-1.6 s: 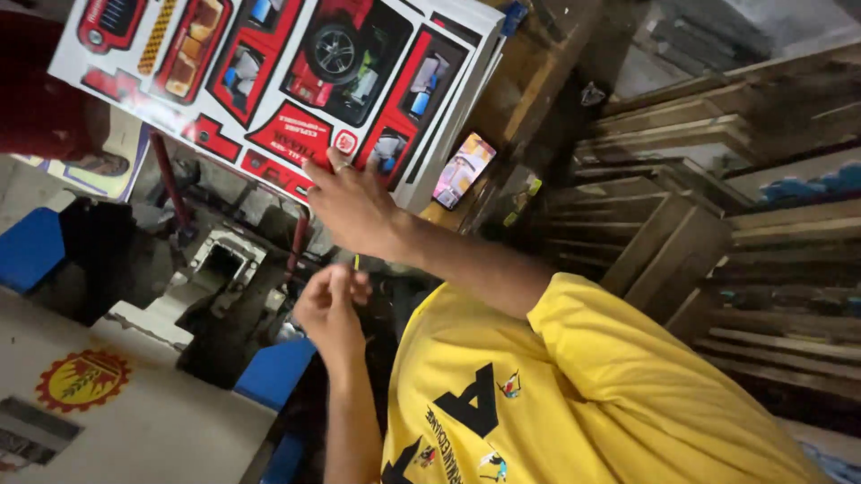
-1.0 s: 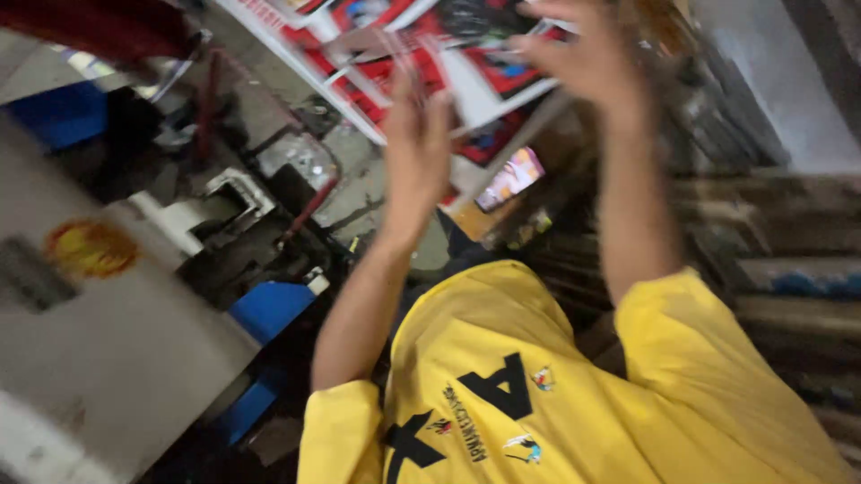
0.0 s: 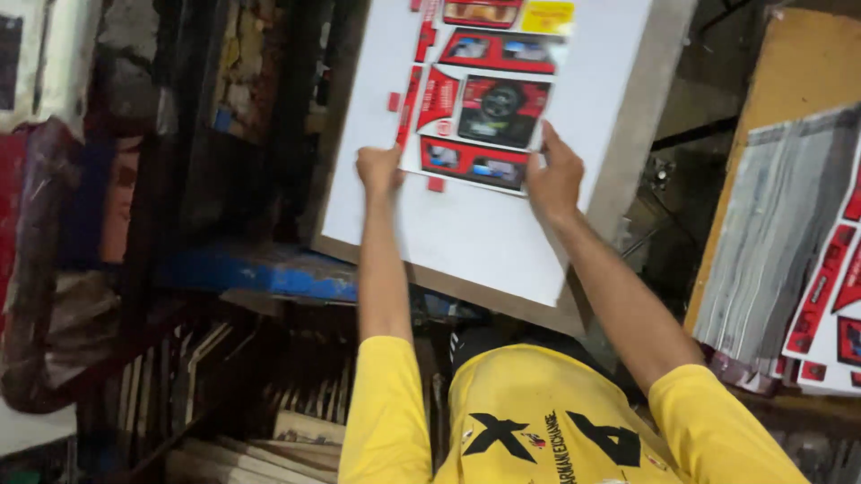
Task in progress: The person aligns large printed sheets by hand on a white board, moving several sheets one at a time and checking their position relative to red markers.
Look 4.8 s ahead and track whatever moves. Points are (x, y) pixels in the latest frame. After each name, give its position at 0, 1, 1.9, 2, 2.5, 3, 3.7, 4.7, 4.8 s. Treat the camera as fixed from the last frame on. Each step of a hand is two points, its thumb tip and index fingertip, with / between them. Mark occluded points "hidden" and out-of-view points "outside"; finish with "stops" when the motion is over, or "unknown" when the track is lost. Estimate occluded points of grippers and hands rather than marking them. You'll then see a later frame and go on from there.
red car-print sheet: (491, 74) hidden (597, 7) (597, 7) hidden hidden hidden hidden hidden
red car-print sheet: (837, 276) outside (664, 115) (631, 68) (537, 52) hidden hidden outside hidden
red car-print sheet: hidden hidden outside outside outside outside outside (542, 28) (504, 39)
left hand: (394, 152)/(387, 167) (745, 273)/(742, 276) (528, 163)/(529, 171) (496, 144)/(495, 160) (434, 136)/(421, 147) outside (743, 317)/(743, 325) (437, 124)/(434, 136) (410, 128)/(409, 139)
right hand: (530, 159)/(543, 126) (764, 278)/(792, 253) (693, 219)/(714, 182) (653, 173)/(669, 138) (592, 155)/(608, 123) (775, 313)/(831, 282) (798, 372)/(786, 342) (580, 120)/(608, 90) (553, 129)/(572, 102)

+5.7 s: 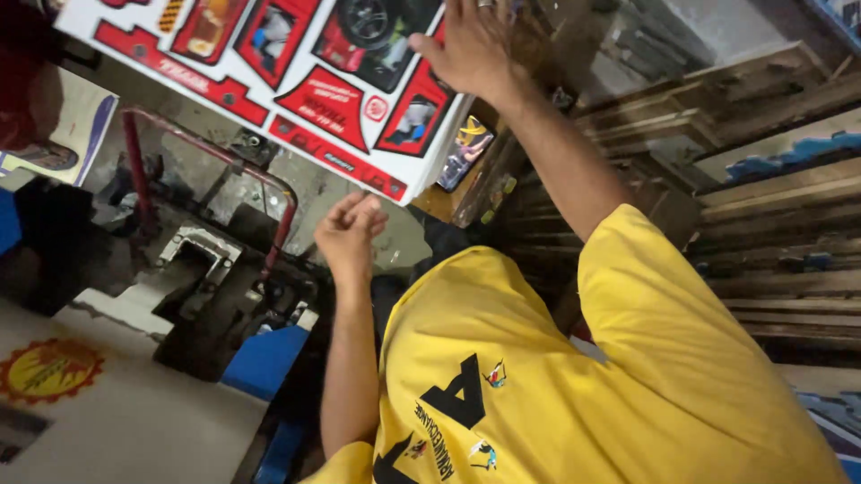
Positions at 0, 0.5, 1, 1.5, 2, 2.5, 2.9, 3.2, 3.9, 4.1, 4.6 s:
red car-print sheet: (289, 47) (284, 50) (214, 186) (132, 294) outside outside outside outside outside hidden hidden
red car-print sheet: hidden hidden (437, 38) (437, 38) (437, 38) (437, 38) (300, 51) (302, 72) (180, 190) (169, 220) hidden
left hand: (372, 201)/(364, 195) (360, 200)/(364, 220) (288, 283)/(298, 286) (225, 315)/(237, 316) (183, 471)/(205, 442) (481, 353)/(473, 349) (356, 216)/(385, 211) (341, 192)/(322, 162) (225, 291)/(237, 293) (215, 310)/(232, 315) outside
right hand: (414, 41)/outside (431, 68)/(432, 6) (398, 140)/(372, 122) (274, 232)/(250, 207) (259, 263)/(231, 264) (386, 189)/(360, 148) (352, 205)/(325, 176) (443, 81)/(444, 29) (266, 220)/(240, 192) (266, 241)/(238, 219) (343, 194)/(320, 171)

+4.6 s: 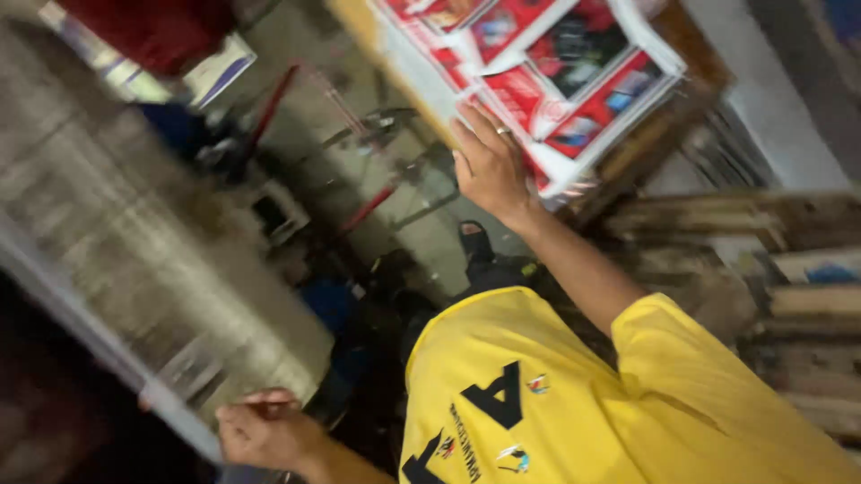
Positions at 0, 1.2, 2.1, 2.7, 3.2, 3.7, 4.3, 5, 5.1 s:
red car-print sheet: (531, 47) (530, 45) (544, 44) (564, 59) (507, 71) (381, 167) (172, 139) outside outside
left hand: (229, 397)/(265, 398) (499, 214)/(502, 210) (497, 194)/(511, 199) (447, 198)/(447, 205) (428, 209)/(432, 215) (378, 210)/(370, 175) (235, 203)/(245, 208) outside outside
right hand: (456, 152)/(449, 122) (484, 163)/(505, 152) (601, 137)/(579, 144) (702, 77)/(652, 45) (579, 116)/(595, 70) (517, 179)/(511, 140) (321, 149)/(307, 117) (554, 114)/(568, 78) (557, 142)/(567, 81)

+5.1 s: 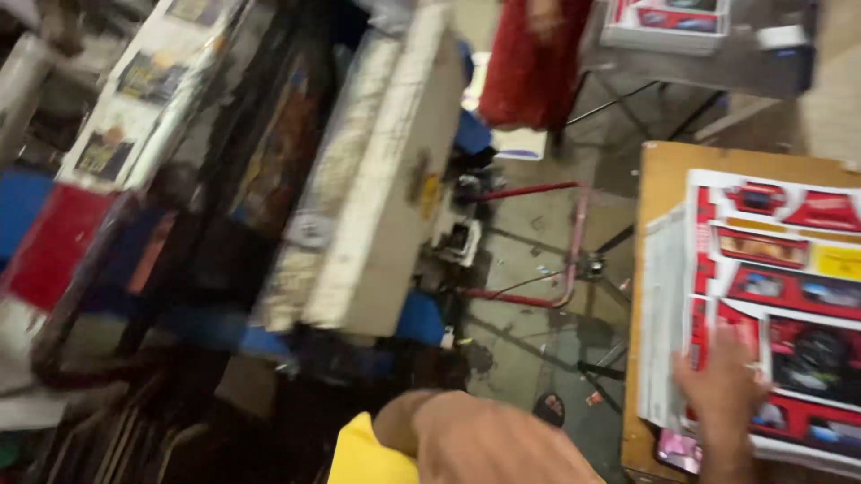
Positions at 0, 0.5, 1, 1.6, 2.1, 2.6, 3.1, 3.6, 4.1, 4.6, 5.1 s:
red car-print sheet: (787, 302) (801, 315) (731, 305) (509, 141) (434, 131) (434, 131) (434, 131) (434, 131) (434, 131) hidden hidden
red car-print sheet: hidden hidden (811, 310) (811, 310) (811, 310) (811, 310) outside outside (544, 164) (576, 167) (576, 167)
left hand: outside (660, 388)/(670, 388) (687, 351)/(702, 310) (421, 199)/(424, 206) (357, 202)/(354, 205) (638, 377)/(637, 372) (658, 376)/(641, 383) (719, 353)/(722, 339) (456, 228)/(454, 237) (358, 275)/(354, 282) outside
right hand: (679, 357)/(722, 326) (689, 356)/(705, 329) (773, 399)/(762, 388) (531, 216)/(542, 191) (528, 251)/(523, 234) (845, 411)/outside (785, 401)/(831, 388) (786, 392)/(769, 371) (570, 253)/(587, 229) (540, 268)/(536, 247) (679, 382)/(694, 354)

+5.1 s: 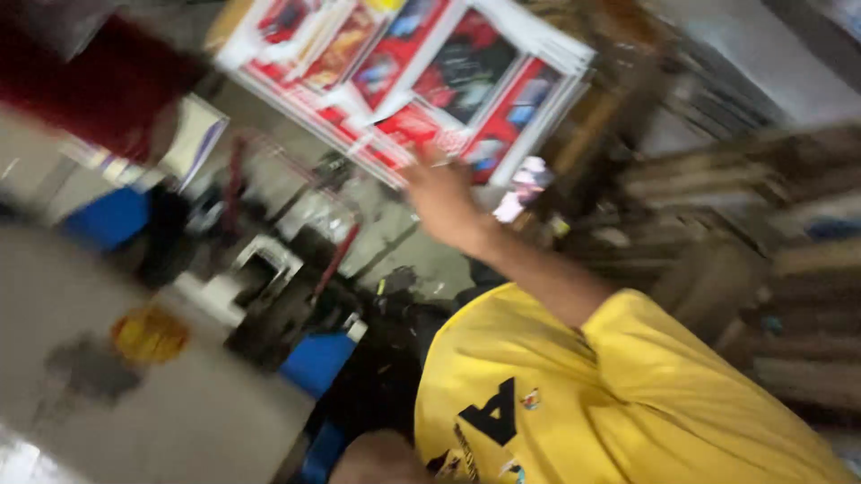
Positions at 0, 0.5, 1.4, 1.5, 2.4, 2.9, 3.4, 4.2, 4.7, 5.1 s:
red car-print sheet: (404, 67) (351, 74) (262, 143) (256, 159) hidden hidden hidden hidden hidden hidden
red car-print sheet: hidden hidden (369, 175) (369, 175) (369, 175) (390, 103) (400, 135) (127, 302) hidden hidden
left hand: (420, 473)/(467, 405) (432, 203)/(436, 192) (259, 296)/(274, 293) (238, 295)/(250, 295) (399, 303)/(407, 297) (446, 128)/(469, 140) (413, 136)/(374, 103) (224, 333)/(238, 342) (241, 476)/(260, 468) (449, 330)/(448, 322)
right hand: (424, 204)/(406, 178) (437, 177)/(429, 160) (336, 197)/(318, 176) (295, 221)/(282, 197) (486, 174)/(471, 129) (451, 94)/(447, 74) (483, 124)/(467, 133) (270, 276)/(241, 259) (403, 248)/(393, 214) (434, 253)/(425, 222)

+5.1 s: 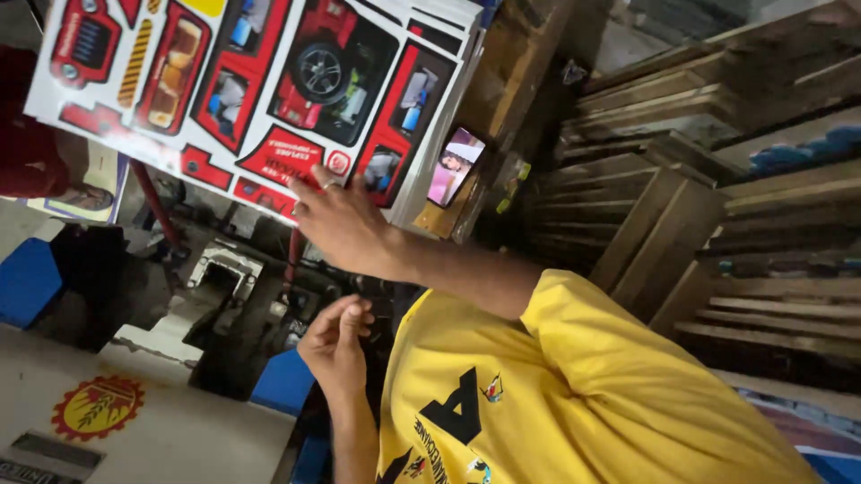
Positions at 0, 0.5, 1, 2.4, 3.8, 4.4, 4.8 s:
red car-print sheet: (249, 81) (224, 105) (169, 230) hidden hidden hidden hidden
red car-print sheet: hidden hidden (275, 124) (275, 124) (132, 269) (69, 425) hidden
left hand: (353, 305)/(353, 296) (277, 230)/(248, 201) (218, 369)/(234, 362) (383, 393)/(389, 383) (204, 333)/(217, 332) outside (330, 318)/(338, 319)
right hand: (325, 231)/(307, 202) (378, 125)/(369, 61) (317, 219)/(295, 186) (358, 226)/(334, 185) (237, 254)/(210, 231) (275, 267)/(251, 264) (371, 210)/(347, 177)

